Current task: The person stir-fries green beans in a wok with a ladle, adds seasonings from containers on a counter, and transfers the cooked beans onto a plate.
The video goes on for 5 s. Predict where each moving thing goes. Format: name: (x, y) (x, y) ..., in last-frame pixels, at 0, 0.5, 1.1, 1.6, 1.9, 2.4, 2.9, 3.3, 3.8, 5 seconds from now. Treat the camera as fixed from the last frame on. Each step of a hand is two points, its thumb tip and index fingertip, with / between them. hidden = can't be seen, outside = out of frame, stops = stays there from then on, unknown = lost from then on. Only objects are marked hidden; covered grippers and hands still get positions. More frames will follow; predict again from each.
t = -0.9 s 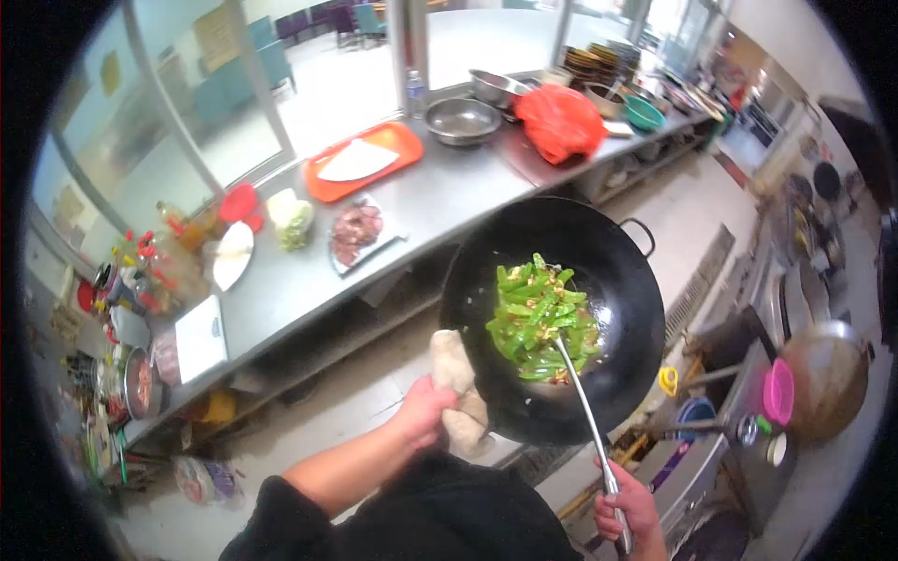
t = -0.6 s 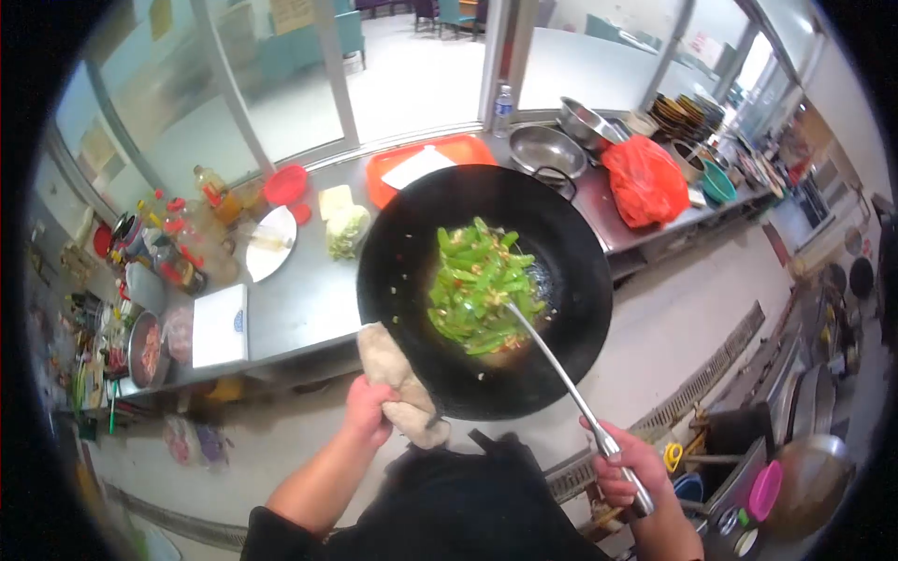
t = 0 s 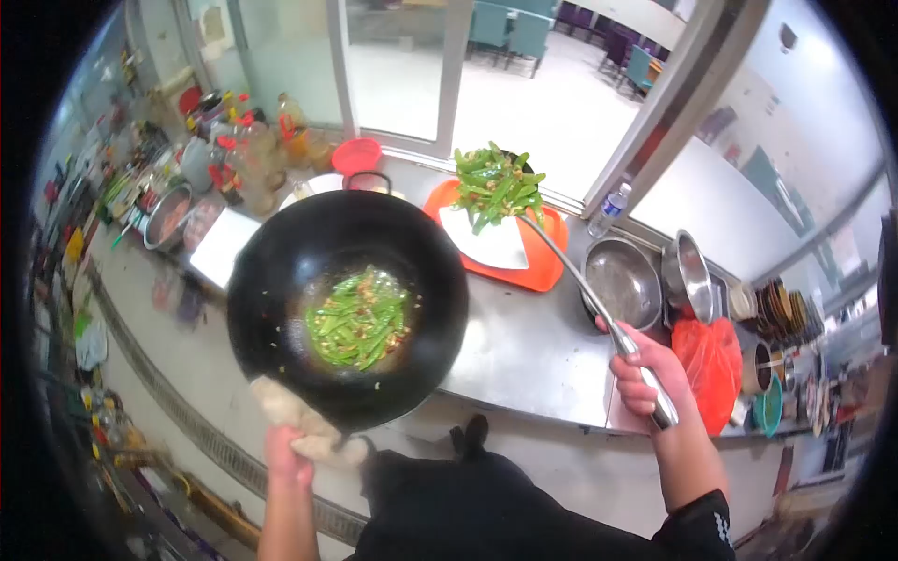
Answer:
black wok: (348, 309) (353, 365) (402, 388) (511, 382) (529, 370) (516, 382) (531, 382) (509, 390) (507, 385) (501, 386)
long metal ladle: (575, 276) (546, 258) (550, 256) (581, 247) (618, 318) (601, 379) (593, 453) (610, 403) (578, 259) (538, 229)
beige cloth: (305, 424) (350, 496) (382, 509) (489, 489) (510, 468) (491, 474) (514, 474) (487, 488) (499, 491) (496, 491)
stir-fried green beans: (356, 320) (361, 372) (406, 392) (508, 389) (526, 378) (522, 408) (514, 422) (547, 380) (525, 240) (507, 243)
left hand: (294, 431)/(299, 410) (346, 505)/(342, 483) (382, 520)/(373, 493) (491, 498)/(480, 478) (514, 476)/(502, 459) (500, 482)/(486, 463) (525, 480)/(509, 466) (490, 496)/(479, 477) (504, 501)/(488, 483) (498, 498)/(484, 485)
right hand: (630, 360)/(601, 326) (577, 310)/(564, 286) (583, 308)/(573, 277) (623, 305)/(610, 271) (674, 370)/(656, 339) (665, 432)/(651, 404) (669, 491)/(636, 476) (678, 435)/(644, 420) (619, 303)/(598, 276) (595, 266)/(575, 242)

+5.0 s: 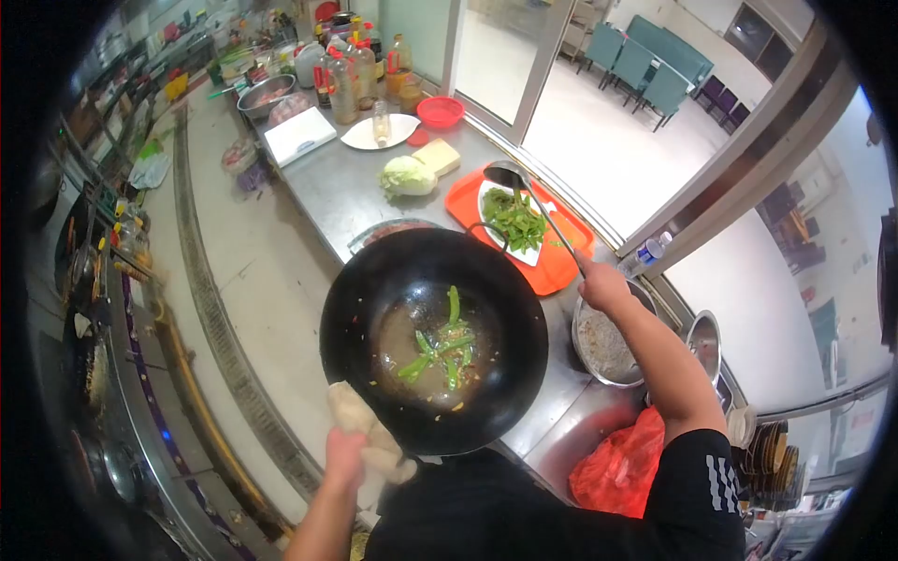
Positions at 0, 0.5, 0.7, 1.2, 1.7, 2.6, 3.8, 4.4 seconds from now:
black wok: (434, 341) (434, 341) (435, 343) (436, 331) (444, 320) (457, 331) (432, 339) (431, 338)
long metal ladle: (547, 220) (560, 224) (565, 233) (539, 316) (532, 358) (462, 444) (558, 249) (597, 278)
beige cloth: (368, 431) (368, 430) (369, 429) (375, 416) (379, 400) (402, 418) (377, 436) (378, 429)
left hand: (364, 437)/(362, 419) (364, 437)/(363, 418) (365, 435)/(366, 417) (375, 424)/(375, 402) (381, 407)/(379, 386) (409, 435)/(400, 407) (376, 446)/(373, 423) (377, 437)/(374, 414)
right hand: (588, 283)/(580, 251) (591, 293)/(588, 258) (593, 293)/(589, 255) (588, 410)/(582, 364) (568, 454)/(564, 416) (513, 548)/(493, 502) (579, 313)/(579, 277) (624, 362)/(616, 321)

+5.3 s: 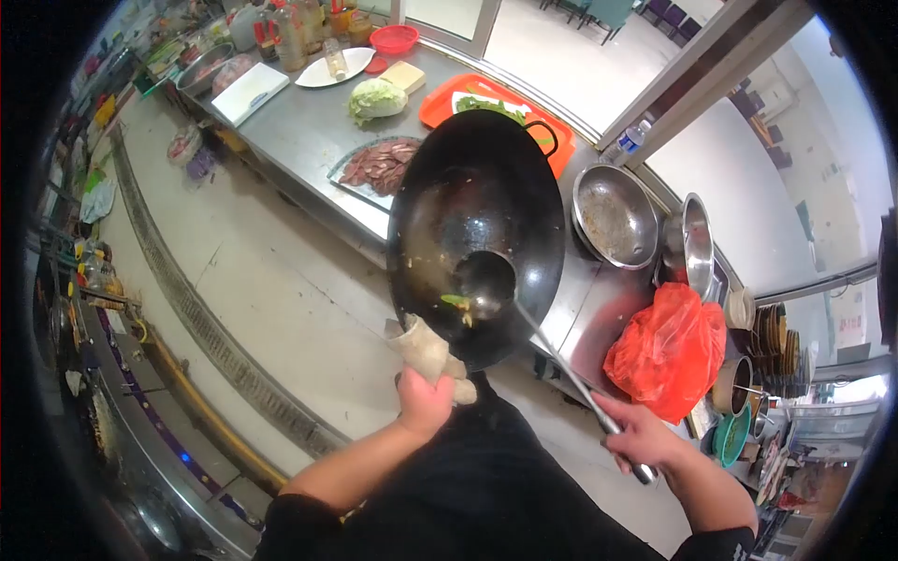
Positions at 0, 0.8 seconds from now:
black wok: (476, 240) (451, 252)
long metal ladle: (551, 353) (562, 152)
beige cloth: (429, 356) (399, 363)
left hand: (439, 376)/(427, 348) (400, 374)/(388, 346)
right hand: (613, 440)/(598, 393) (601, 237)/(594, 190)

